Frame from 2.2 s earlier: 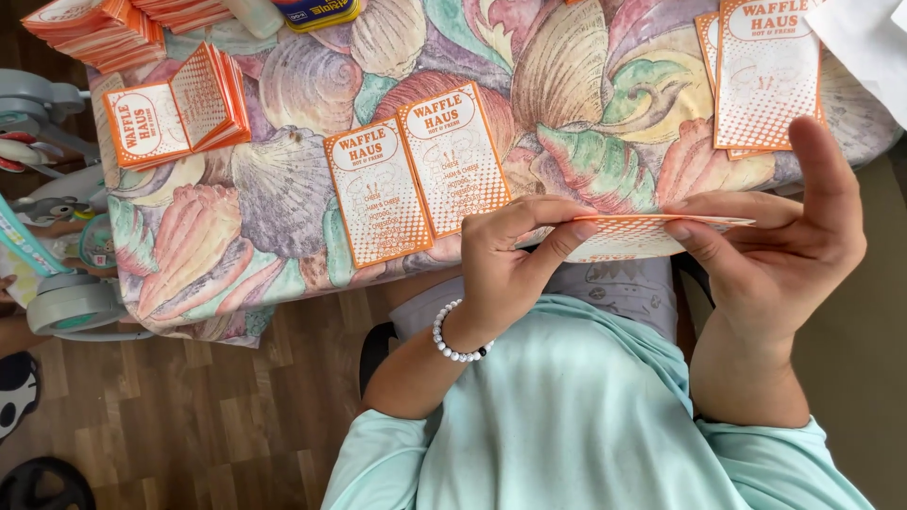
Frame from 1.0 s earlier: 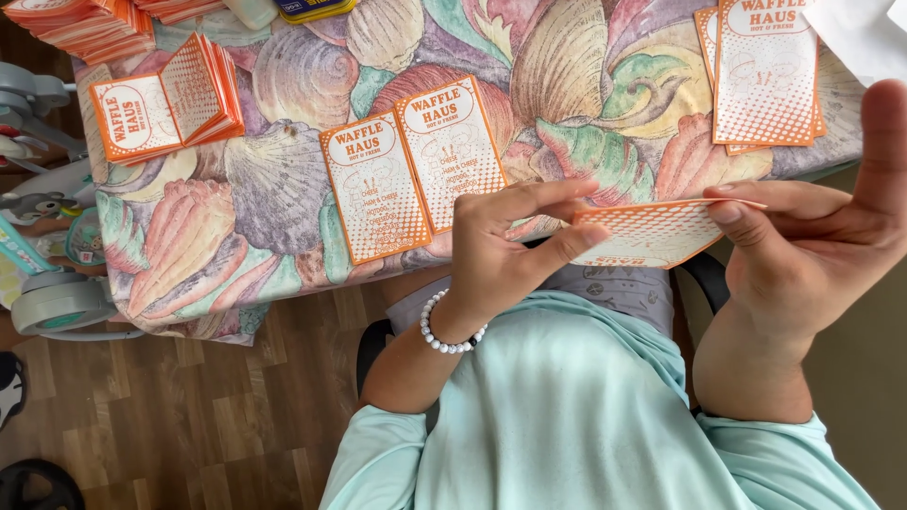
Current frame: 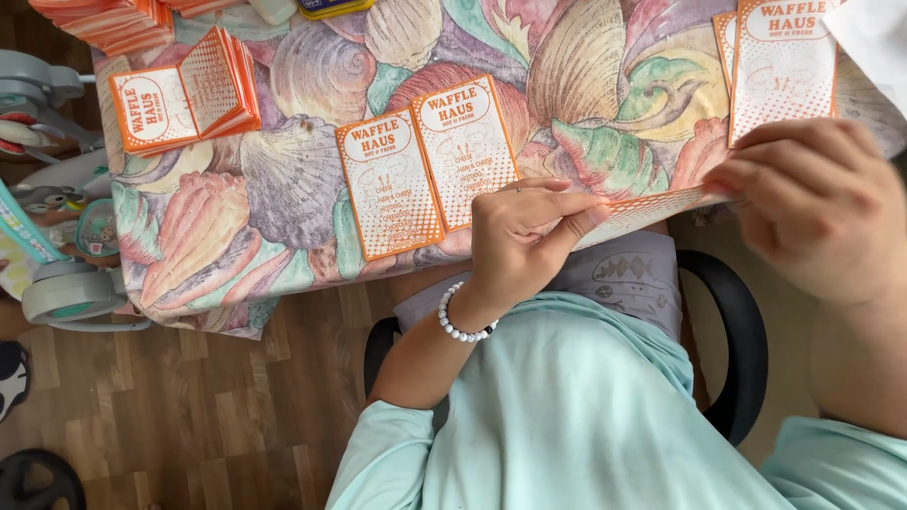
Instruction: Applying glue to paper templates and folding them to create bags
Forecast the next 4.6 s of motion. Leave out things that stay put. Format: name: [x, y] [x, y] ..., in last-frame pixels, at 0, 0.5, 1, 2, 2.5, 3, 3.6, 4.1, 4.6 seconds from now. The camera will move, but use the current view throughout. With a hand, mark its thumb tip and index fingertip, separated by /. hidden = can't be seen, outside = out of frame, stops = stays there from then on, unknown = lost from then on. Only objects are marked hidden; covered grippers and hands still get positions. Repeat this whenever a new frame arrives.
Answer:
orange and white Waffle Haus paper bag: [655, 210] [595, 218] [600, 242] [622, 233] [664, 227] [659, 230] [654, 208] [615, 233] [599, 211]
left hand: [605, 210]/[603, 203] [576, 201]/[577, 196] [612, 232]/[599, 228] [599, 218]/[595, 186] [562, 212]/[558, 201] [549, 206]/[550, 200] [567, 207]/[568, 202] [569, 213]/[571, 211] [515, 198]/[517, 197]
right hand: [719, 165]/[719, 176] [617, 204]/[626, 163] [630, 220]/[618, 213] [646, 217]/[666, 136] [761, 199]/[821, 147] [777, 189]/[853, 140] [716, 219]/[758, 151] [632, 202]/[644, 197] [740, 186]/[750, 93]

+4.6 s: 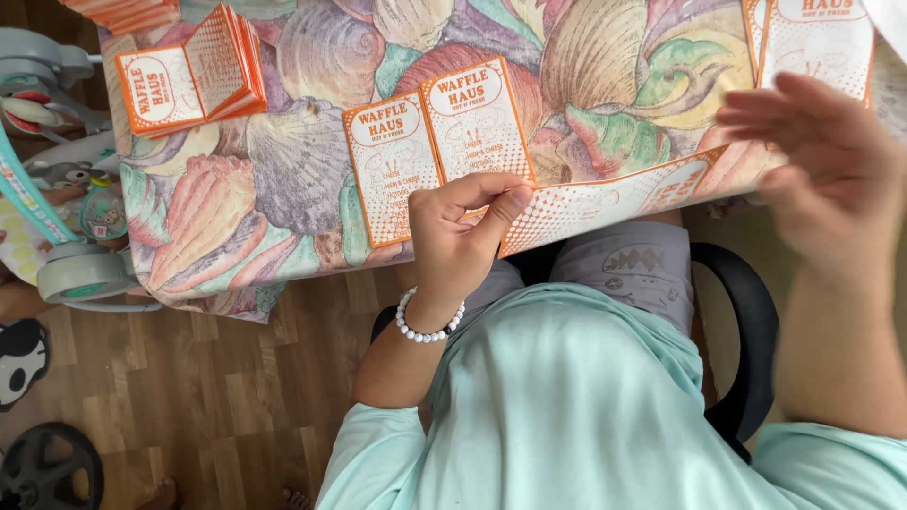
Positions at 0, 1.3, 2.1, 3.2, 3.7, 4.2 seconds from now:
orange and white Waffle Haus paper bag: [612, 203] [665, 155] [671, 155] [799, 56] stops
orange and white Waffle Haus paper bag template: [476, 127] [476, 127] [476, 127] [481, 129] [571, 108] [567, 125]
left hand: [526, 189]/[529, 187] [621, 236]/[591, 191] [618, 232]/[586, 193] [543, 181]/[540, 174] [547, 153]/[537, 154] [511, 183]/[514, 178]
right hand: [766, 179]/[782, 79] [699, 90]/[710, 38] [795, 81]/[816, 11] [862, 19]/[899, 11] unknown

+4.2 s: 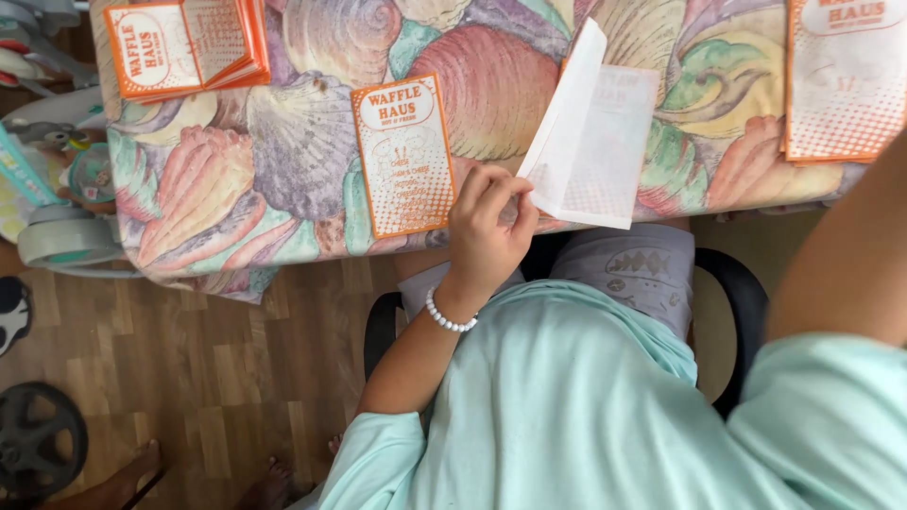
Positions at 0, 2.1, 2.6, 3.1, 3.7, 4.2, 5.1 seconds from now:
orange and white Waffle Haus paper bag template: [588, 135] [616, 113] stops
white glue bottle with red tip: hidden hidden [829, 190] [657, 169] [618, 175] [616, 179] [672, 170]
left hand: [524, 192]/[528, 188] [557, 257]/[540, 203] [543, 255]/[542, 203] [532, 256]/[534, 213] stops

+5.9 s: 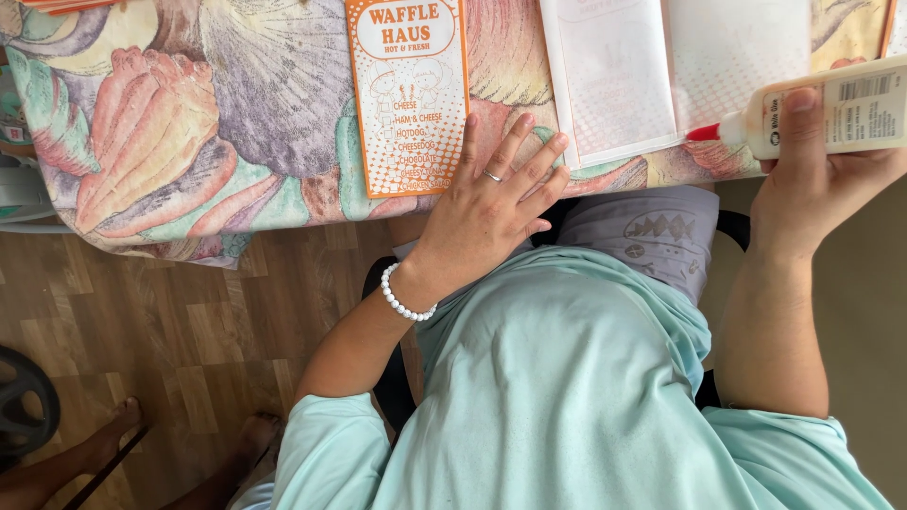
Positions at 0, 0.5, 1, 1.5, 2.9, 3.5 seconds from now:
white glue bottle with red tip: [819, 113] [857, 111] [886, 106] hidden [666, 53] [665, 12]
left hand: [549, 225]/[567, 167] [548, 227]/[567, 169] [548, 225]/[566, 169] [547, 217]/[561, 171] [522, 192]/[553, 169] [518, 187]/[552, 167]
right hand: [805, 87]/[826, 87] [872, 82]/[863, 84] outside/[899, 93] unknown

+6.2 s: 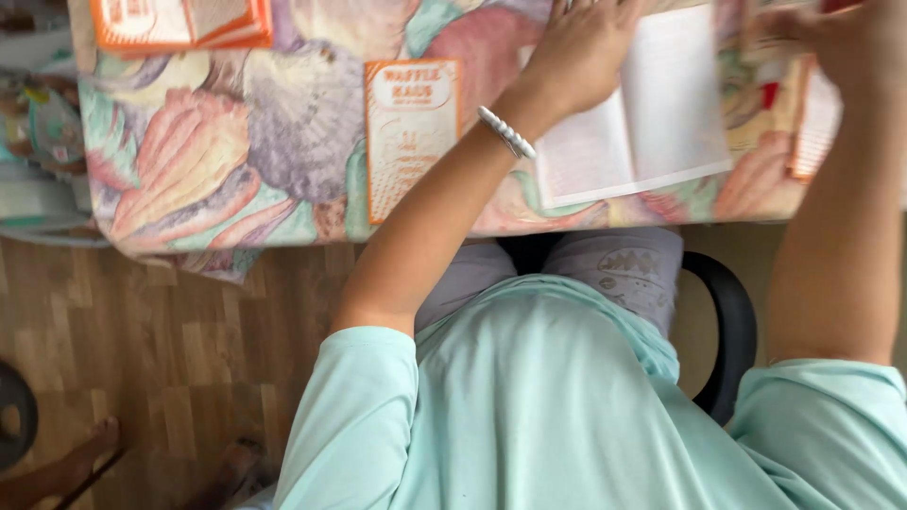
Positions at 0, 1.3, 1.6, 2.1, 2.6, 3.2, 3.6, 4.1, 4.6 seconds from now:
orange and white Waffle Haus paper bag template: [628, 111] [641, 267] [657, 276] [647, 250] [653, 259] [659, 259] [654, 260] [664, 257] [626, 235]
white glue bottle with red tip: [772, 40] [759, 95] stops
left hand: [584, 46]/outside [624, 298]/[641, 218] [614, 259]/[616, 256] [616, 253]/[617, 227] [618, 252]/[617, 238] [614, 255]/[617, 247] [608, 254]/[613, 245] [619, 263]/[624, 254] [611, 259]/[613, 251]
right hand: [763, 16]/[820, 10] [658, 267]/[649, 215] [711, 288]/[834, 166] [680, 251]/[771, 175] [680, 251]/[804, 174] [682, 256]/[789, 181] [678, 259]/[781, 184] [707, 292]/[726, 239] [713, 224]/[687, 232]

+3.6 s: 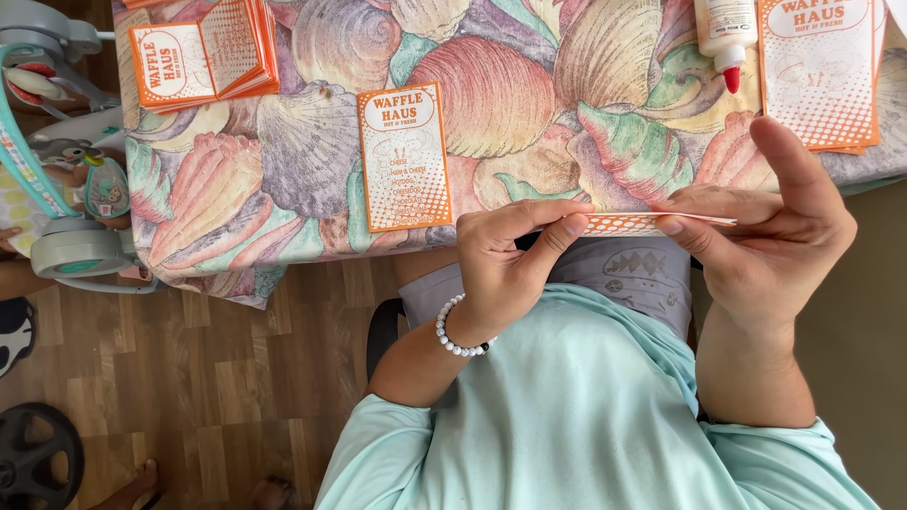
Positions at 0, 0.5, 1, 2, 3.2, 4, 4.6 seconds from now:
orange and white Waffle Haus paper bag template: [642, 224] [639, 215] [609, 202] [649, 229] [637, 213] [664, 225] [670, 225]
left hand: [578, 216]/[584, 207] [585, 222]/[588, 212] [582, 221]/[585, 213] [596, 233]/[600, 209] [606, 212]/[600, 179] [550, 200]/[550, 194] [555, 199]/[554, 197]
right hand: [665, 218]/[767, 120] [681, 242]/[702, 185] [698, 176]/[674, 190] [677, 222]/[828, 115] [655, 189]/[740, 100] [794, 188]/[803, 185] [803, 186]/[807, 180]

